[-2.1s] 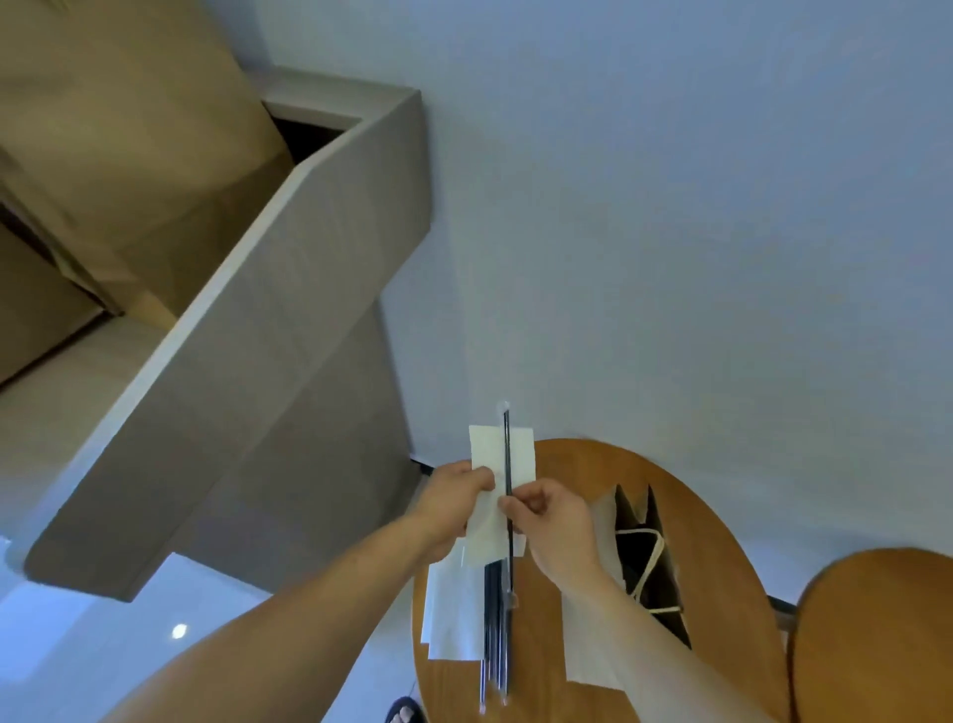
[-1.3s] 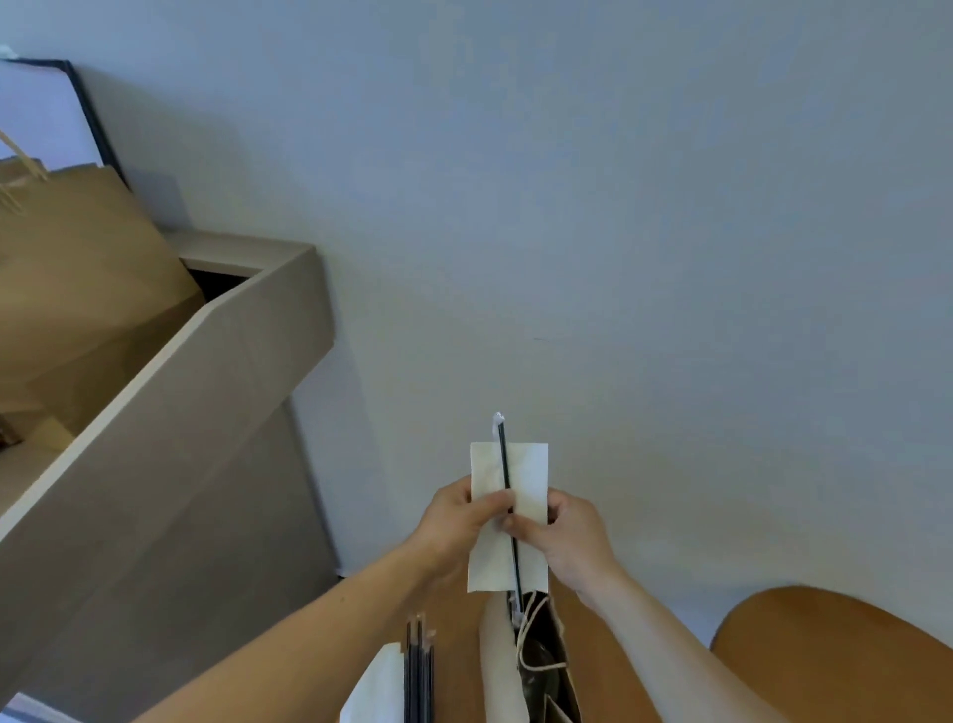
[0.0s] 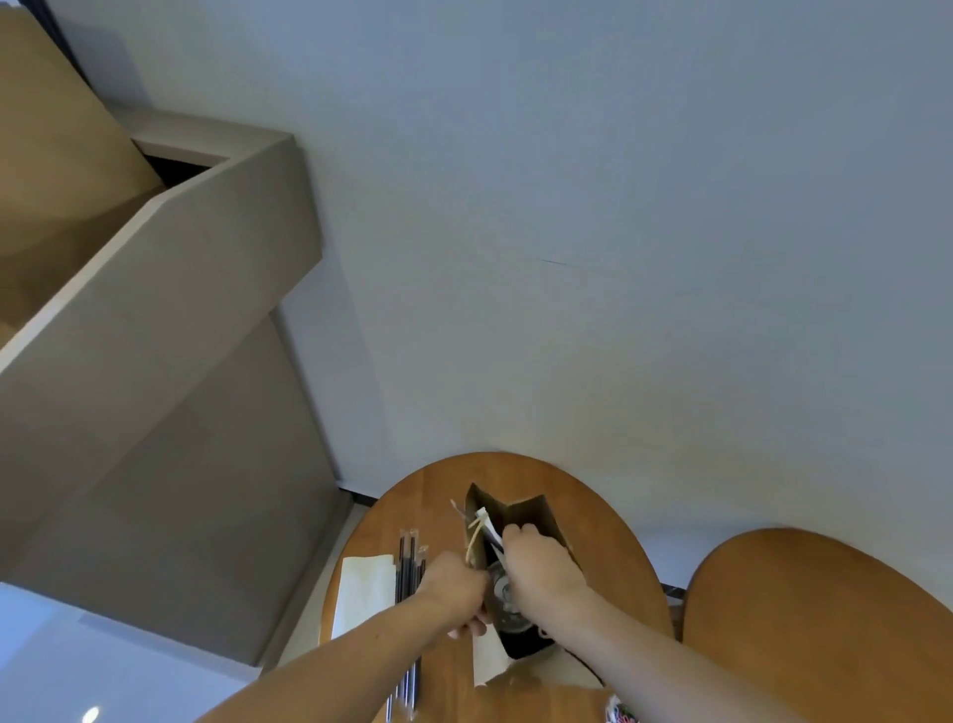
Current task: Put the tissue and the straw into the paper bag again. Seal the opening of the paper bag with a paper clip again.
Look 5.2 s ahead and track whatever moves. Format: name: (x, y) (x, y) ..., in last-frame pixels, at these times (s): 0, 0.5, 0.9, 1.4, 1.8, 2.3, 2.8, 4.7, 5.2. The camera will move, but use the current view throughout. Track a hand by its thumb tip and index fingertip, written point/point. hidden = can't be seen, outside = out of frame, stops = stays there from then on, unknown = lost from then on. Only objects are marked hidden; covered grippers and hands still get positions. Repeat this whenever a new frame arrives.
white tissue: (488, 526) (506, 592) (507, 597) (516, 596) hidden hidden hidden hidden hidden
wrapped black straw: (520, 533) (506, 589) (511, 595) (518, 593) hidden hidden hidden hidden hidden
brown paper bag: (524, 593) (532, 586) (530, 589) (527, 592) (527, 597) (519, 600) (538, 605) (560, 605) (562, 605)
right hand: (511, 566)/(505, 546) (512, 566)/(500, 578) (504, 584)/(512, 570) (542, 510)/(548, 480) (545, 535)/(537, 562) (543, 544)/(516, 585) (578, 571)/(573, 517) (633, 717)/(628, 721) unknown

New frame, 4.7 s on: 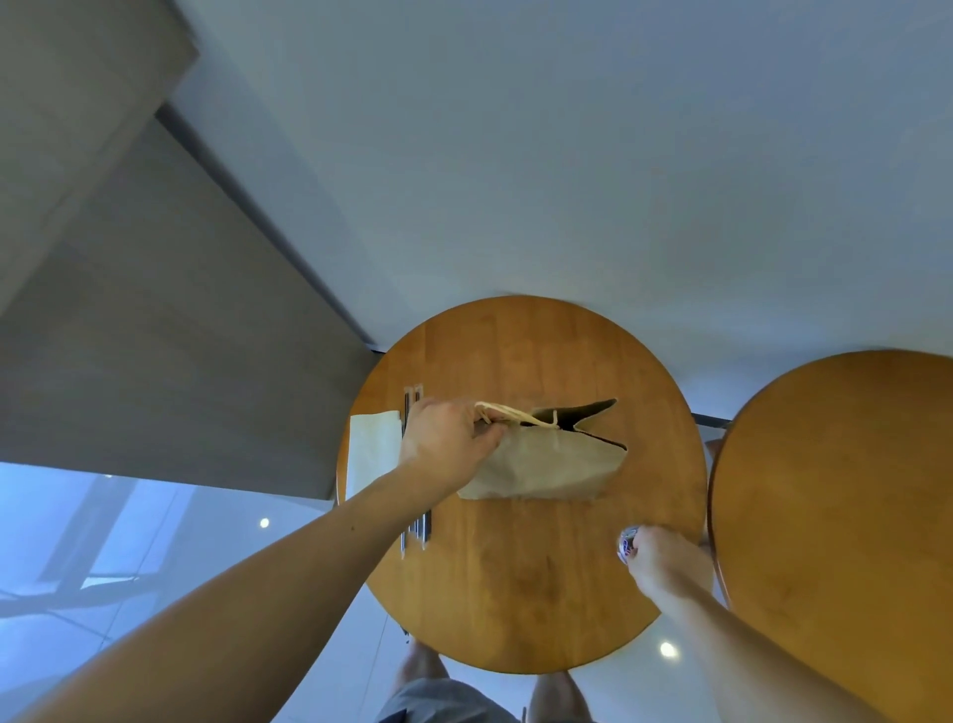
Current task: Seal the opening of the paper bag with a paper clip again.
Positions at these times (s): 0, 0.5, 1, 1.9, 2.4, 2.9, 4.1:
brown paper bag: (543, 456) (543, 456) (538, 455) (508, 458) (507, 456) (507, 457) (516, 456)
left hand: (498, 418)/(483, 443) (500, 420)/(487, 444) (501, 410)/(503, 420) (499, 403)/(474, 420) (497, 403)/(483, 420) (488, 399)/(488, 411) (496, 398)/(494, 413)

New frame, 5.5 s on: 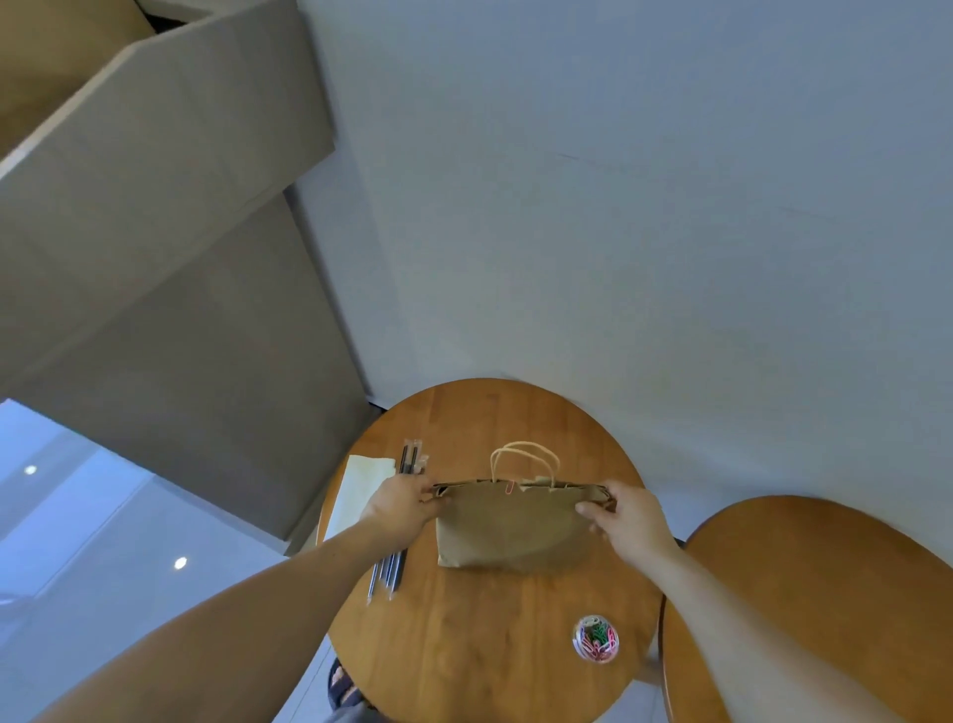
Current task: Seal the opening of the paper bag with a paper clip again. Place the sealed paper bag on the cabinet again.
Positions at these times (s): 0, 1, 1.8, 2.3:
brown paper bag: (515, 522) outside outside outside
pink paper clip: (509, 487) outside outside outside
left hand: (445, 496)/(442, 505) outside outside outside
right hand: (575, 505)/(582, 507) outside outside outside

